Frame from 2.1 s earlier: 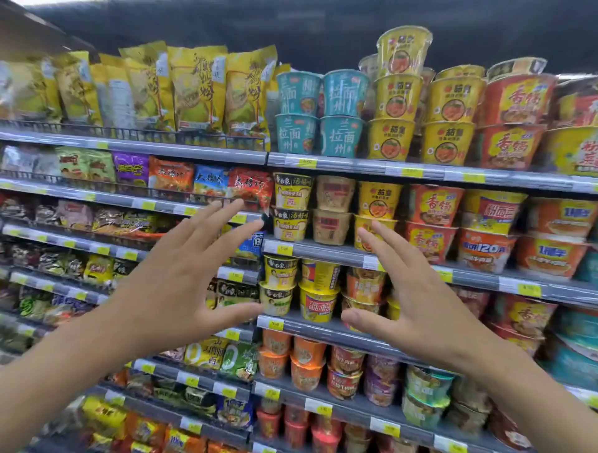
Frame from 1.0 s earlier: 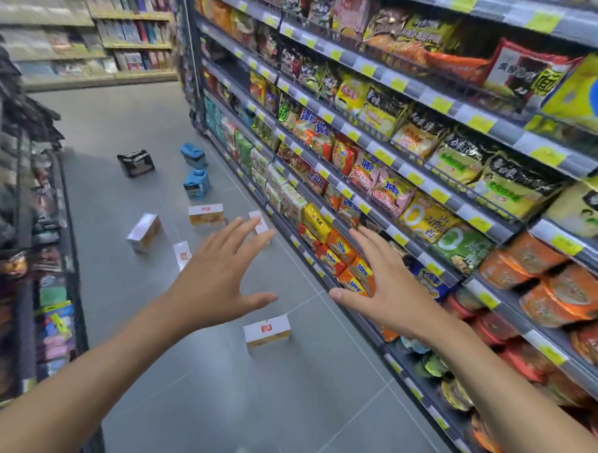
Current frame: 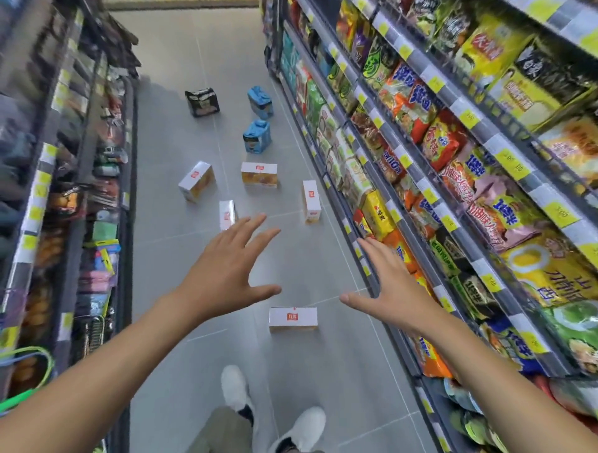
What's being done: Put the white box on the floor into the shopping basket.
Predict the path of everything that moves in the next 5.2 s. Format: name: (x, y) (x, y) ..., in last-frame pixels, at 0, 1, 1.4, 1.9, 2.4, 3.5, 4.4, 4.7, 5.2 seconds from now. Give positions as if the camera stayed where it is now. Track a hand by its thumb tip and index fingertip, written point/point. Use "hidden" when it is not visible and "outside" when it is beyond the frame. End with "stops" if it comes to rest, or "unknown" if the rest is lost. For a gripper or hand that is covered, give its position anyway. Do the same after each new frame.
white box with red logo: (293, 319) (293, 319) (292, 317) (292, 316) (296, 297) (367, 266) outside outside outside
left hand: (280, 287)/(276, 224) (283, 313)/(282, 288) (282, 331)/(281, 303) (285, 326)/(282, 308) (284, 309)/(283, 284) (344, 267)/(366, 234) outside outside outside
right hand: (339, 294)/(358, 236) (303, 321)/(313, 290) (301, 331)/(304, 302) (300, 325)/(302, 308) (309, 312)/(310, 287) (373, 295)/(392, 267) outside unknown

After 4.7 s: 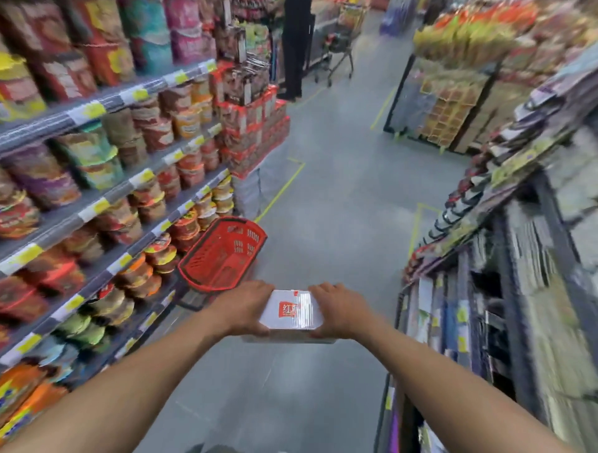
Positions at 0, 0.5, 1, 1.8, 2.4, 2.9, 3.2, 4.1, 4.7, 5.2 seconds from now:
white box with red logo: (290, 313) (290, 273) (290, 225) (275, 183) (222, 184) (226, 239) (231, 261) (232, 253) stops
left hand: (270, 330)/(271, 298) (275, 289)/(281, 263) (277, 240)/(284, 219) (269, 206)/(258, 192) (224, 209)/(205, 197) (230, 258)/(213, 253) (233, 280)/(220, 273) (235, 274)/(218, 263) (213, 203)/(190, 194) (190, 174)/(154, 164)
right hand: (309, 331)/(310, 291) (309, 296)/(312, 267) (305, 246)/(310, 225) (289, 201)/(278, 186) (239, 198)/(223, 186) (239, 246)/(223, 239) (244, 265)/(231, 261) (243, 260)/(228, 253) (220, 193)/(206, 180) (195, 164)/(170, 147)

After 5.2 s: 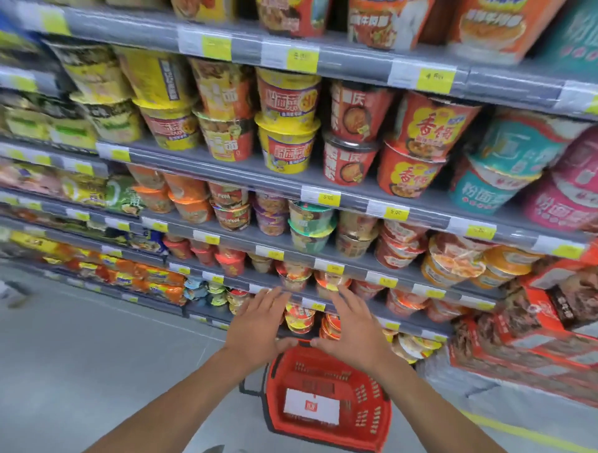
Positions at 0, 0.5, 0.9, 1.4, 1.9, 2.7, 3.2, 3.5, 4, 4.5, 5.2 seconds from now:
left hand: (298, 335)/(287, 286) (120, 385)/(79, 338) outside outside outside outside outside outside outside outside outside
right hand: (309, 338)/(327, 284) (135, 379)/(147, 300) outside outside outside outside outside outside outside outside outside

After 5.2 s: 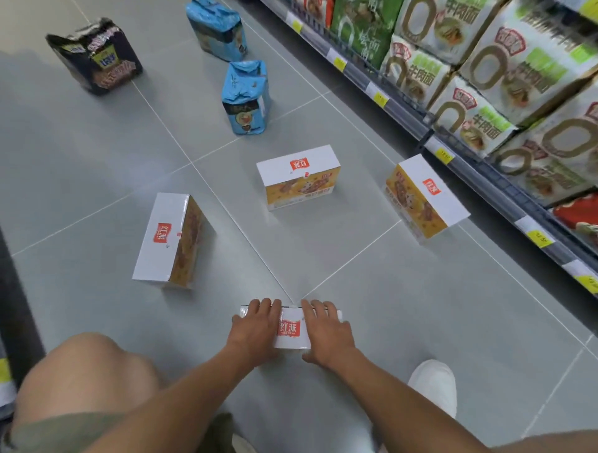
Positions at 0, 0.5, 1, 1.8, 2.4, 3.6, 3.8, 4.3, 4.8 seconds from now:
white box with red logo: (290, 328) (295, 316) (435, 177) hidden hidden hidden hidden hidden hidden
right hand: (305, 355)/(305, 300) (319, 339)/(313, 289) outside unknown

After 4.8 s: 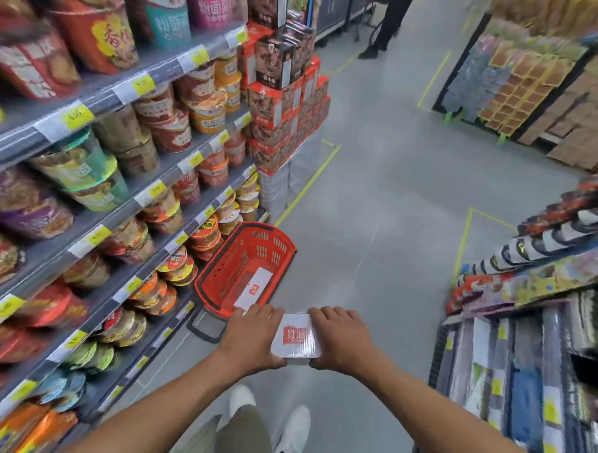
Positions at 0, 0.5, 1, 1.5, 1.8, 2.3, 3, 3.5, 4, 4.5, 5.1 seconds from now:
white box with red logo: (296, 336) (267, 250) (236, 231) (229, 248) (237, 266) (239, 281) (239, 272) (239, 272) (239, 272) (239, 272) hidden
left hand: (288, 361)/(283, 313) (263, 264)/(250, 232) (239, 244)/(215, 226) (234, 260)/(211, 247) (240, 276)/(222, 266) (243, 290)/(226, 282) (238, 275)/(217, 263) (226, 229)/(192, 209) (200, 214)/(149, 195) (180, 284)/(105, 305) outside
right hand: (307, 359)/(309, 311) (282, 261)/(273, 232) (256, 232)/(229, 215) (246, 244)/(223, 232) (251, 263)/(231, 253) (252, 278)/(233, 269) (251, 266)/(231, 254) (235, 220)/(216, 194) (210, 197)/(178, 167) (175, 269)/(105, 251) outside

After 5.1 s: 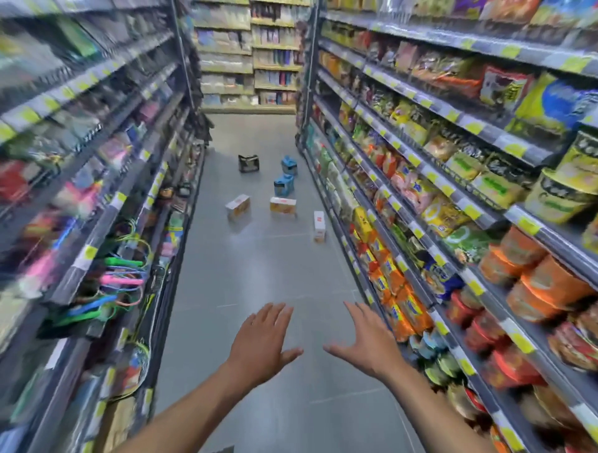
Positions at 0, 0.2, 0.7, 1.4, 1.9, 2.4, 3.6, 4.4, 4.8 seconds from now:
left hand: (300, 350)/(285, 321) (266, 329)/(255, 298) (254, 274)/(245, 251) (265, 205)/(252, 193) (257, 172)/(250, 163) (274, 152)/(273, 142) (302, 143)/(311, 139) (310, 180)/(318, 178) (310, 203)/(318, 203)
right hand: (322, 343)/(346, 297) (286, 323)/(312, 281) (272, 273)/(291, 243) (281, 202)/(288, 187) (266, 172)/(276, 163) (284, 156)/(295, 152) (307, 145)/(322, 148) (314, 183)/(326, 184) (310, 216)/(320, 214)

